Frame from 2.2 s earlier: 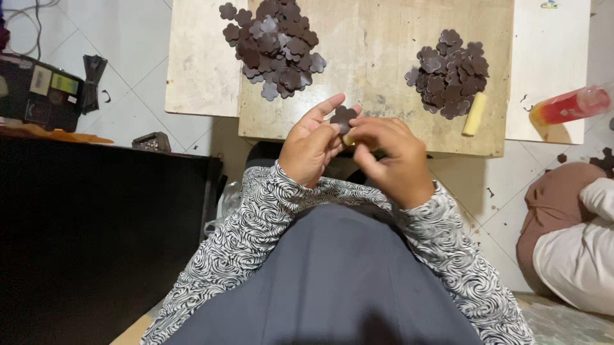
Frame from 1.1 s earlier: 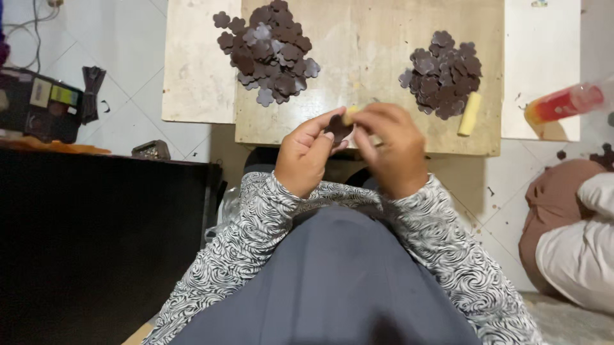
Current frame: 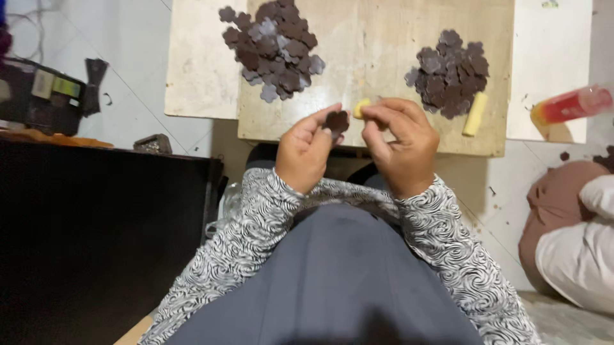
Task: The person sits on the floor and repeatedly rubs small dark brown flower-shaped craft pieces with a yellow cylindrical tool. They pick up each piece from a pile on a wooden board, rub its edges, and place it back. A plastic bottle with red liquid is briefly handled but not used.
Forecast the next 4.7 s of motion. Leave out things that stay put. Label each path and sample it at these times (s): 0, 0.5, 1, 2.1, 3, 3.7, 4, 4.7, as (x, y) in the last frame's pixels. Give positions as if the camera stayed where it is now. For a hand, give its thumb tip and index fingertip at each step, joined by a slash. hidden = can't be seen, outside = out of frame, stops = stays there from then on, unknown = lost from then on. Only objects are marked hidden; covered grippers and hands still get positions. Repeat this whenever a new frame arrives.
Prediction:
folded yellow sponge tool: (362, 109) (344, 130) (356, 131) (371, 111) (345, 131) (365, 115) (361, 123) (363, 117)
dark brown flower-shaped piece: (337, 122) (340, 120) (342, 136) (341, 128) (338, 133) (348, 136) (348, 137) (351, 130)
left hand: (331, 128)/(341, 109) (331, 128)/(345, 108) (343, 140)/(339, 98) (334, 136)/(347, 121) (340, 139)/(346, 110) (342, 144)/(350, 126) (346, 141)/(351, 113) (348, 139)/(354, 123)
right hand: (368, 120)/(365, 106) (352, 143)/(352, 131) (365, 133)/(365, 127) (381, 120)/(377, 109) (358, 142)/(355, 133) (369, 121)/(366, 112) (366, 136)/(365, 123) (370, 126)/(369, 116)

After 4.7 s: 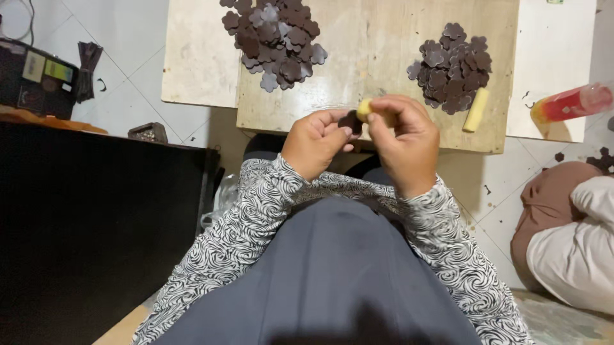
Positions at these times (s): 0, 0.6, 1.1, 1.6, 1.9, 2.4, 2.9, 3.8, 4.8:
folded yellow sponge tool: (365, 109) (361, 127) (393, 146) (415, 163) (410, 163) (420, 132) (383, 86) hidden (389, 97)
dark brown flower-shaped piece: (351, 123) (321, 101) hidden hidden hidden hidden hidden hidden hidden
dark brown flower-shaped piece: hidden hidden hidden hidden (423, 58) (402, 74) (363, 78) hidden (358, 98)
left hand: (348, 131)/(354, 116) (319, 104)/(318, 98) (347, 69)/(334, 40) (434, 61)/(428, 43) (428, 63)/(427, 40) (397, 75)/(396, 75) (368, 90)/(368, 71) (360, 104)/(376, 86) (347, 105)/(364, 95)
right hand: (371, 118)/(371, 108) (370, 130)/(369, 121) (403, 149)/(400, 139) (424, 168)/(421, 158) (419, 167)/(416, 157) (433, 146)/(436, 137) (371, 98)/(387, 74) (368, 108)/(362, 92) (389, 109)/(389, 100)

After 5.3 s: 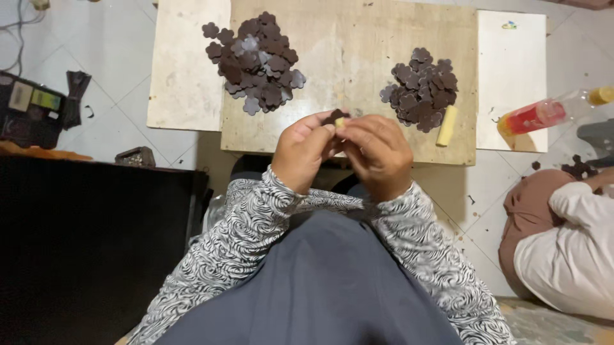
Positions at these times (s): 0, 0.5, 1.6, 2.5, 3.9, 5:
folded yellow sponge tool: (341, 123) (359, 110) (346, 125) hidden (324, 125) (333, 128)
dark brown flower-shaped piece: (336, 118) (339, 128) (338, 132) (336, 136) hidden (324, 119)
left hand: (328, 125)/(344, 114) (332, 131)/(345, 121) (334, 139)/(335, 109) (332, 138)/(342, 126) (328, 137)/(343, 120) (316, 128)/(331, 118)
right hand: (346, 137)/(348, 126) (360, 124)/(358, 111) (358, 137)/(355, 120) (354, 129)/(344, 113) (338, 139)/(332, 127) (337, 142)/(337, 132)

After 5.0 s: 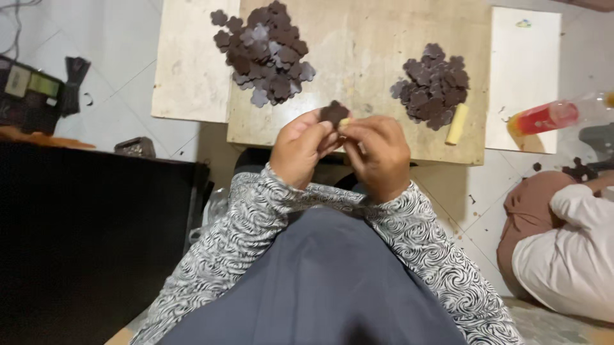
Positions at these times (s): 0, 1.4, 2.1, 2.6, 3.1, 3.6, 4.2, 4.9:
folded yellow sponge tool: (344, 123) (334, 123) (333, 123) (348, 121) (328, 120) (340, 120) (354, 119) (339, 119)
dark brown flower-shaped piece: (334, 113) hidden (338, 115) (330, 120) (332, 123) stops
left hand: (326, 122)/(342, 113) (336, 133)/(349, 122) (329, 125)/(345, 112) (324, 124)/(339, 118) (330, 129)/(347, 119) (328, 122)/(345, 123) (323, 120)/(337, 120) (337, 139)/(350, 120)
right hand: (348, 137)/(349, 127) (352, 135)/(344, 120) (345, 135)/(343, 119) (352, 131)/(351, 117) (344, 128)/(340, 114) (349, 132)/(350, 120) (358, 131)/(357, 119) (353, 133)/(344, 122)

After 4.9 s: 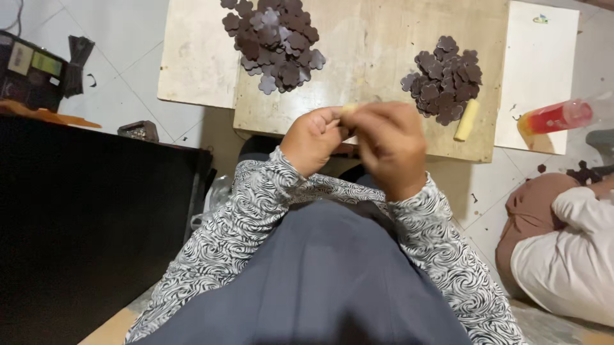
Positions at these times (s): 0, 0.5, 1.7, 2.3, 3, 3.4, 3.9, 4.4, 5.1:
folded yellow sponge tool: (349, 109) (366, 108) (371, 102) (369, 106) (365, 102) (359, 119) (359, 133) (366, 121) hidden
left hand: (344, 130)/(358, 111) (339, 125)/(352, 113) (339, 120)/(352, 105) (331, 116)/(342, 98) (338, 120)/(348, 99) (338, 117)/(352, 99) (347, 128)/(353, 115) (348, 122)/(361, 115) (344, 128)/(359, 114)
right hand: (362, 124)/(354, 113) (372, 121)/(367, 108) (375, 115)/(375, 100) (366, 125)/(365, 112) (367, 116)/(365, 102) (362, 132)/(362, 120) (372, 139)/(368, 126) (373, 122)/(371, 111) (353, 127)/(350, 115)

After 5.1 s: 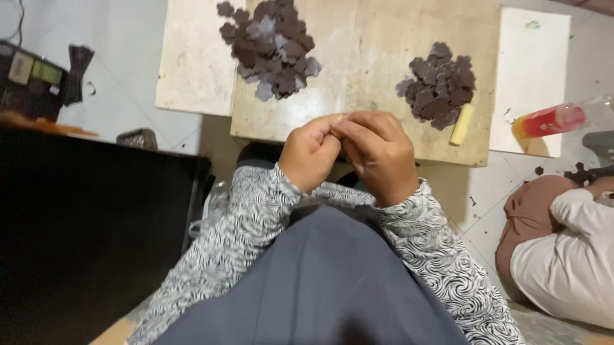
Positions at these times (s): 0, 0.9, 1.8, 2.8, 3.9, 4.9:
folded yellow sponge tool: hidden (360, 117) (361, 109) (362, 116) (384, 113) (355, 113)
dark brown flower-shaped piece: hidden (339, 120) (342, 121) (339, 118) (349, 131) (340, 125)
left hand: (340, 133)/(354, 120) (330, 118)/(346, 116) (337, 124)/(345, 113) (327, 122)/(339, 114) (339, 133)/(349, 129) (337, 130)/(349, 118)
right hand: (349, 133)/(345, 121) (365, 127)/(363, 119) (366, 118)/(367, 108) (364, 132)/(361, 120) (385, 121)/(389, 102) (364, 124)/(360, 110)

